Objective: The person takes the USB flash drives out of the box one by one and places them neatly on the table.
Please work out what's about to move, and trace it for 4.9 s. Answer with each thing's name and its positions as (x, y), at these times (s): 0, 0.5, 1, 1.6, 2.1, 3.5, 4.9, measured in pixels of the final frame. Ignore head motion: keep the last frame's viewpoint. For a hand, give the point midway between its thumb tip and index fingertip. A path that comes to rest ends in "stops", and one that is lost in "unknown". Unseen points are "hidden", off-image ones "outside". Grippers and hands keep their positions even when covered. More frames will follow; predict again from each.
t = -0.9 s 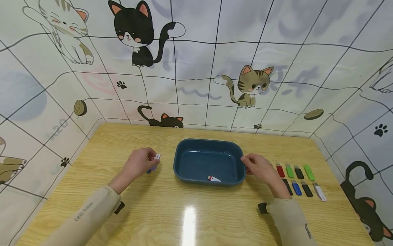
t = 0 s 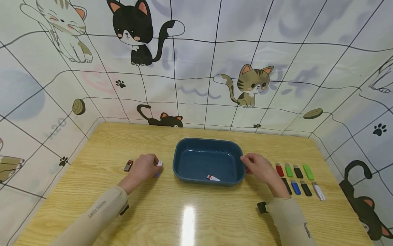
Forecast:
red and white USB flash drive: (213, 178) (213, 178) (213, 178) (213, 178) (209, 177) (211, 171) (264, 172)
left hand: (161, 168) (162, 164) (176, 161) stops
right hand: (244, 161) (243, 162) (246, 158) (223, 168) (214, 177) (214, 173) (264, 175)

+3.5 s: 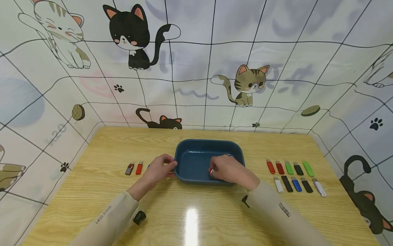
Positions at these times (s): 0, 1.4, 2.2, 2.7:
red and white USB flash drive: (212, 172) (264, 170) (284, 195) (284, 203)
right hand: (215, 173) (265, 173) (286, 195) (287, 202)

